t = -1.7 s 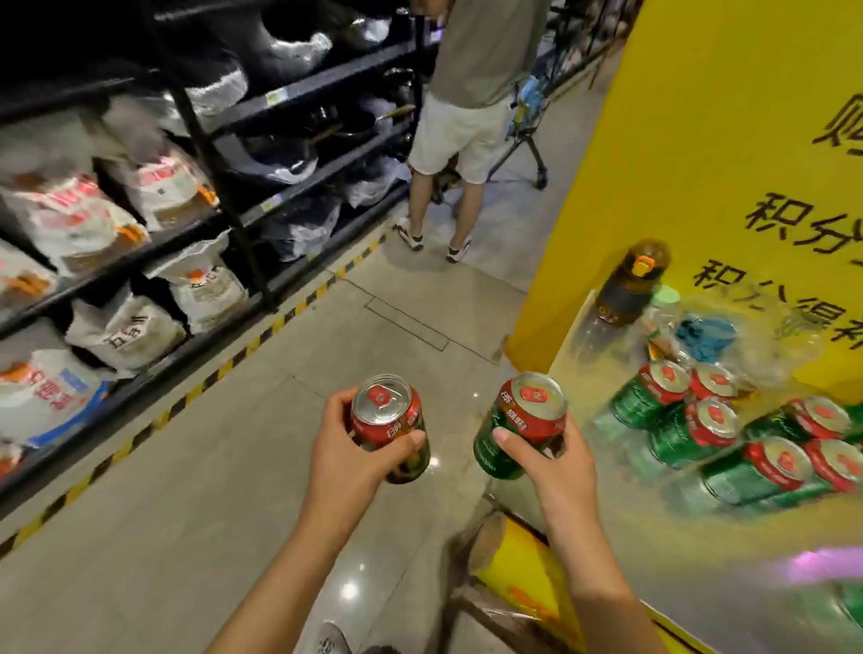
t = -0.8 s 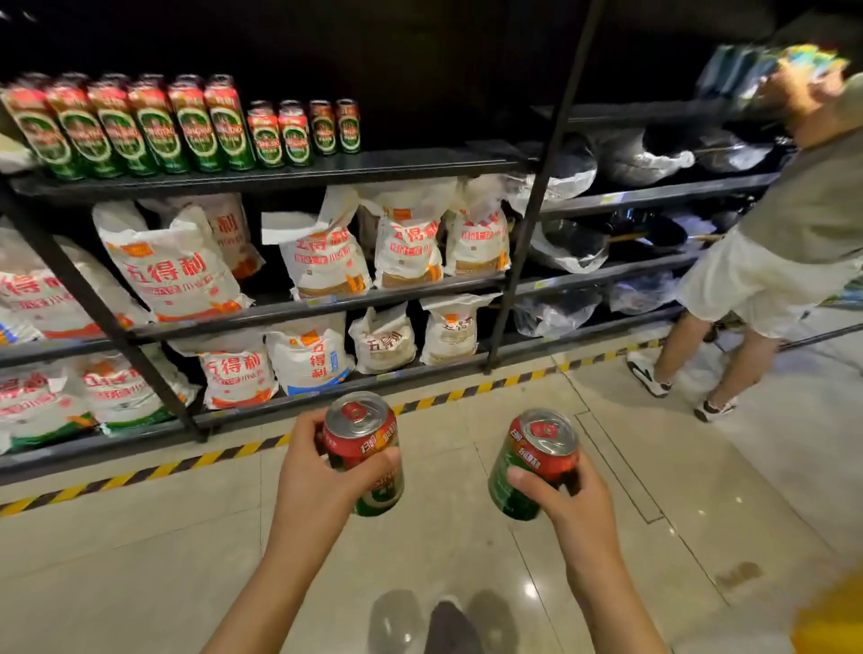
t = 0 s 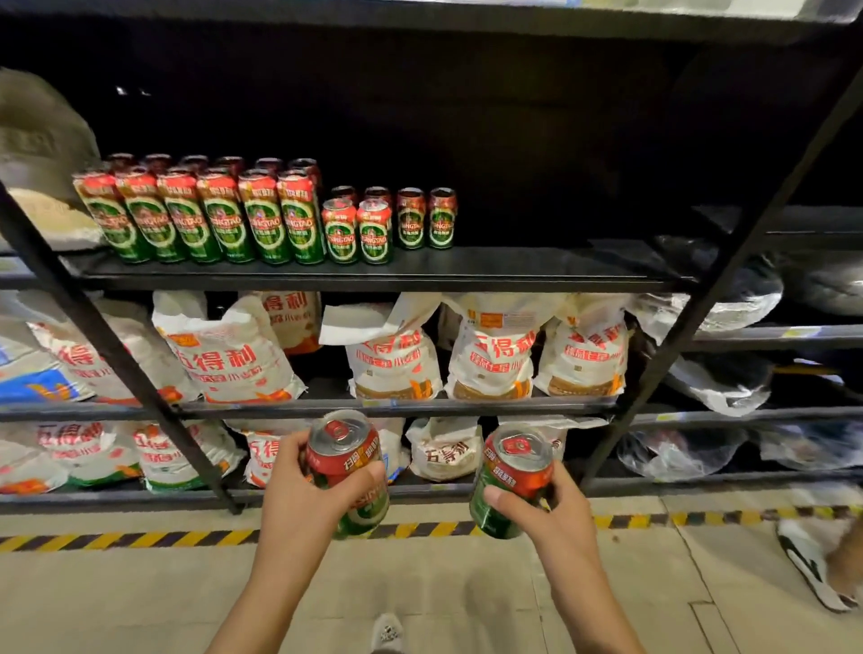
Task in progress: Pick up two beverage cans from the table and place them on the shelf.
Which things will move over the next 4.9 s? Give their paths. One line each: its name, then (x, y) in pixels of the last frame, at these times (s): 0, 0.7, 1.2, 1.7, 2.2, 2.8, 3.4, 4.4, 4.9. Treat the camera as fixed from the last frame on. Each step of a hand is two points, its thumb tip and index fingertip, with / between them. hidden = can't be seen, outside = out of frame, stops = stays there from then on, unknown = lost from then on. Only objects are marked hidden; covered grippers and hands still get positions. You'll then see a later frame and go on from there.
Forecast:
red and green Tsingtao can: (347, 472) (392, 278) (413, 230) (420, 218) (418, 229) stops
red and green Tsingtao can: (511, 480) (469, 280) (466, 226) (462, 222) (458, 223) (458, 227) stops
left hand: (382, 467)/(338, 428) (414, 283)/(388, 263) (434, 237)/(409, 217) (438, 229)/(422, 202) (434, 240)/(404, 220) (432, 248)/(406, 233) (429, 248)/(404, 234) stops
right hand: (476, 497)/(508, 454) (452, 303)/(471, 277) (451, 248)/(463, 228) (446, 240)/(461, 222) (445, 243)/(461, 222) (452, 257)/(464, 225) (447, 253)/(463, 224) (441, 259)/(458, 232) (441, 255)/(459, 232)

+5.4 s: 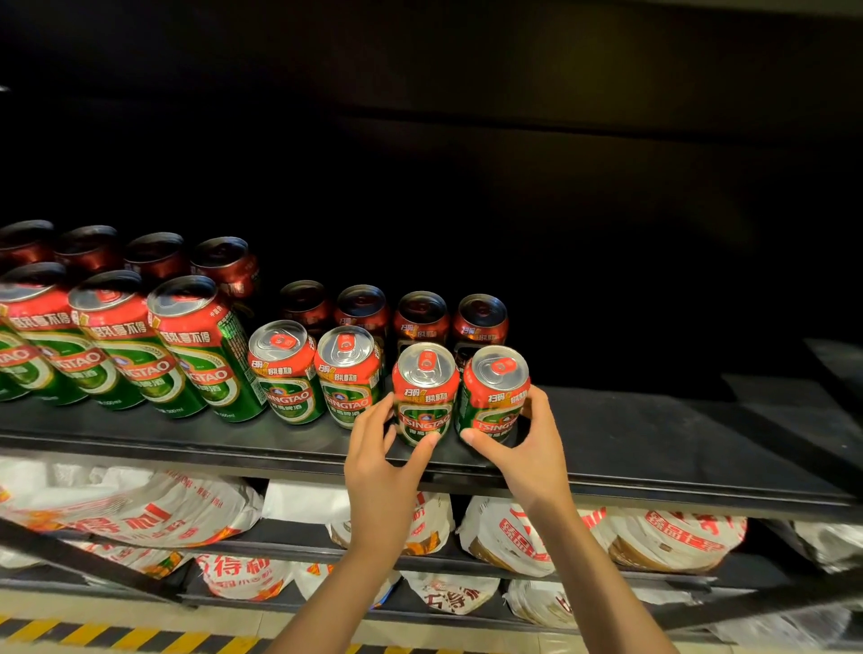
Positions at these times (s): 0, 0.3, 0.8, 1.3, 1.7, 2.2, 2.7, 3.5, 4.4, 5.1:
red and green Tsingtao can: (492, 395) (492, 395) (486, 390) (482, 384) (482, 383) (482, 385) (474, 397) stops
left hand: (434, 436)/(395, 392) (434, 437)/(396, 392) (428, 429)/(390, 390) (423, 425)/(391, 391) (424, 421)/(391, 396) (421, 423)/(392, 392) (416, 475)/(401, 429) unknown
right hand: (464, 434)/(506, 384) (473, 435)/(506, 383) (464, 432)/(500, 382) (458, 425)/(493, 376) (458, 426)/(495, 377) (455, 427)/(495, 379) (512, 500)/(543, 465) unknown

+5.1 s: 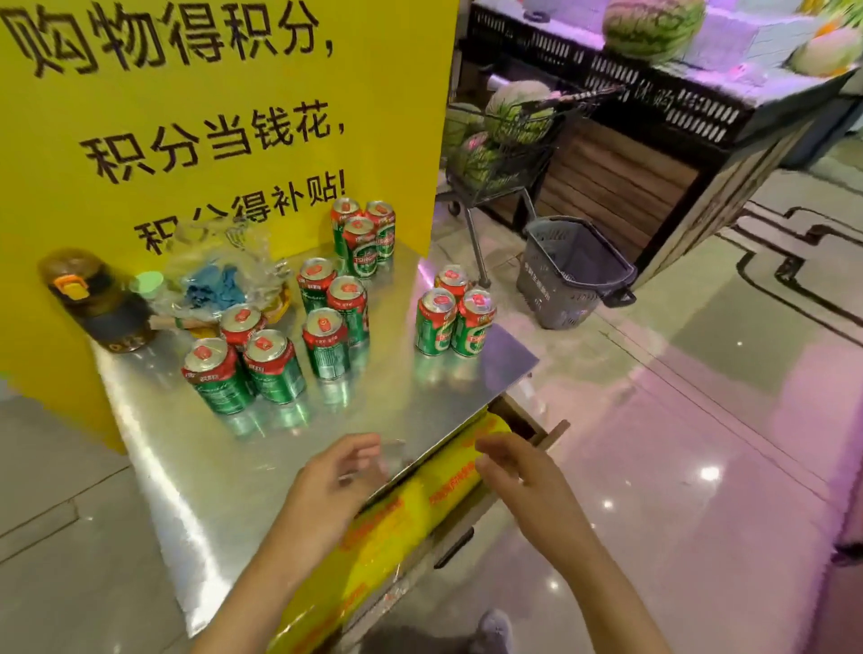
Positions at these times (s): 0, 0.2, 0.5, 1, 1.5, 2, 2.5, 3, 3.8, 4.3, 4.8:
red and green Tsingtao can: (436, 321) (436, 321) (436, 321) (434, 321) (431, 323) (432, 385) outside hidden hidden hidden hidden
red and green Tsingtao can: (473, 321) (473, 321) (473, 321) (476, 324) (480, 319) (464, 338) (425, 495) outside hidden hidden hidden
left hand: (392, 463)/(390, 444) (401, 449)/(401, 430) (449, 420)/(436, 406) (454, 335)/(425, 301) (458, 330)/(427, 300) (459, 355)/(411, 367) outside unknown
right hand: (476, 456)/(469, 441) (517, 412)/(511, 399) (516, 371)/(517, 346) (456, 341)/(471, 301) (463, 339)/(472, 295) (484, 354)/(451, 331) (478, 526)/(395, 508) outside unknown

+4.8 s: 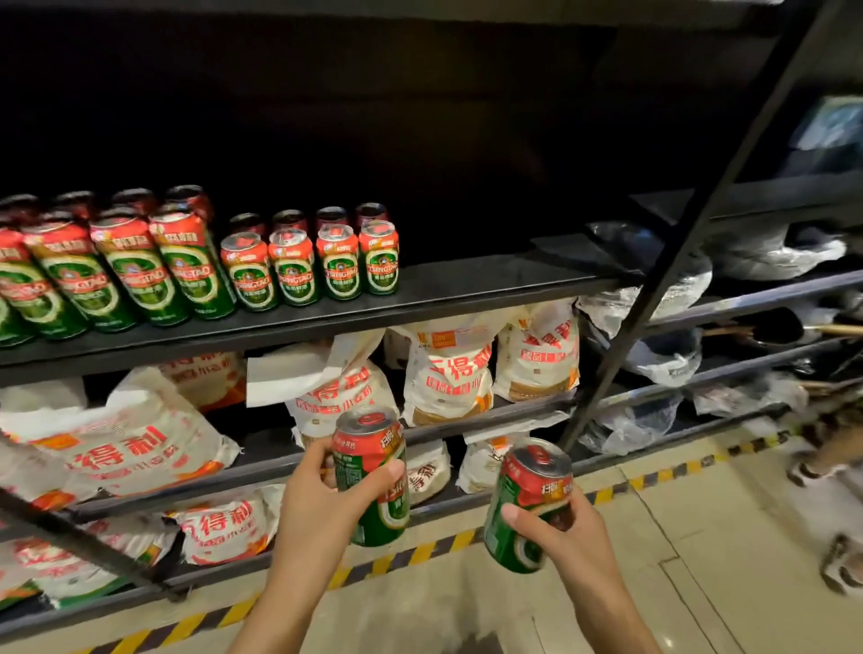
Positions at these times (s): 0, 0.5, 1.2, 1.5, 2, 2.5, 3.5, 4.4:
red and green Tsingtao can: (371, 476) (431, 354) (436, 264) (423, 252) (412, 253) (413, 261) (417, 259) (409, 258)
red and green Tsingtao can: (527, 504) (555, 329) (496, 237) (480, 221) (459, 220) stops
left hand: (400, 464)/(366, 437) (473, 326)/(444, 303) (465, 237)/(441, 215) (456, 222)/(435, 218) (441, 227)/(421, 216) (442, 247)/(415, 255) (440, 247)/(414, 253) (430, 252)/(398, 250)
right hand: (493, 517)/(518, 471) (529, 346)/(539, 321) (480, 255)/(487, 232) (464, 239)/(472, 223) (443, 243)/(455, 212) (448, 252)/(454, 225) stops

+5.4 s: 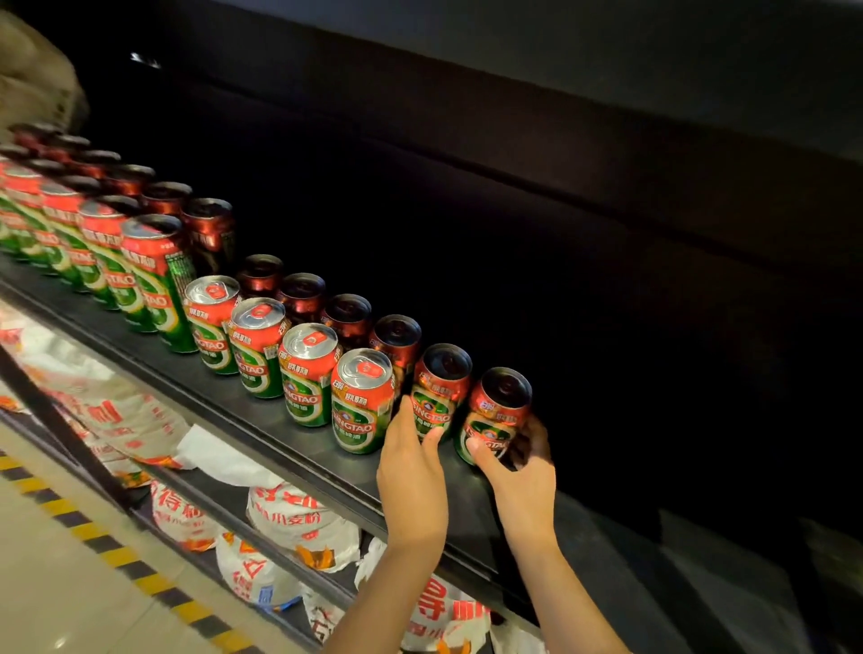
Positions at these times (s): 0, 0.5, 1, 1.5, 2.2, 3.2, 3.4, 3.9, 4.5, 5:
left hand: (436, 426)/(405, 392) (439, 424)/(401, 395) (419, 488)/(404, 446) outside unknown
right hand: (464, 441)/(507, 410) (463, 441)/(504, 409) (486, 498)/(502, 464) outside unknown

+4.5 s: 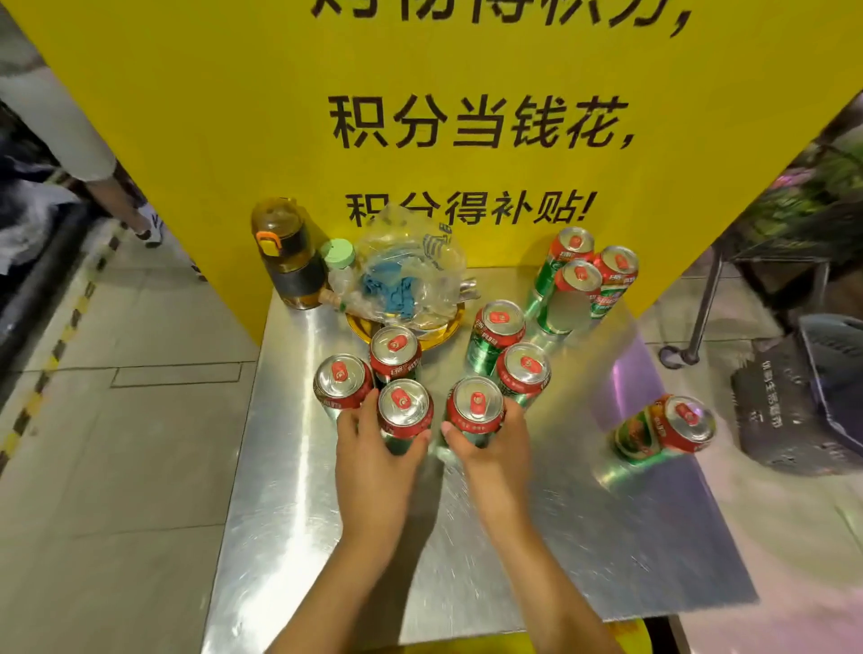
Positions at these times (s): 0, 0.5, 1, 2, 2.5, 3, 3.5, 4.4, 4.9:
red and green Tsingtao can: (403, 415) (396, 455) (243, 542) hidden hidden hidden hidden hidden hidden
red and green Tsingtao can: (473, 413) (487, 445) (390, 498) outside outside outside outside hidden outside
left hand: (429, 429)/(382, 385) (432, 471)/(381, 428) (258, 555)/(190, 515) unknown
right hand: (439, 424)/(474, 396) (455, 477)/(490, 424) (356, 533)/(382, 471) unknown

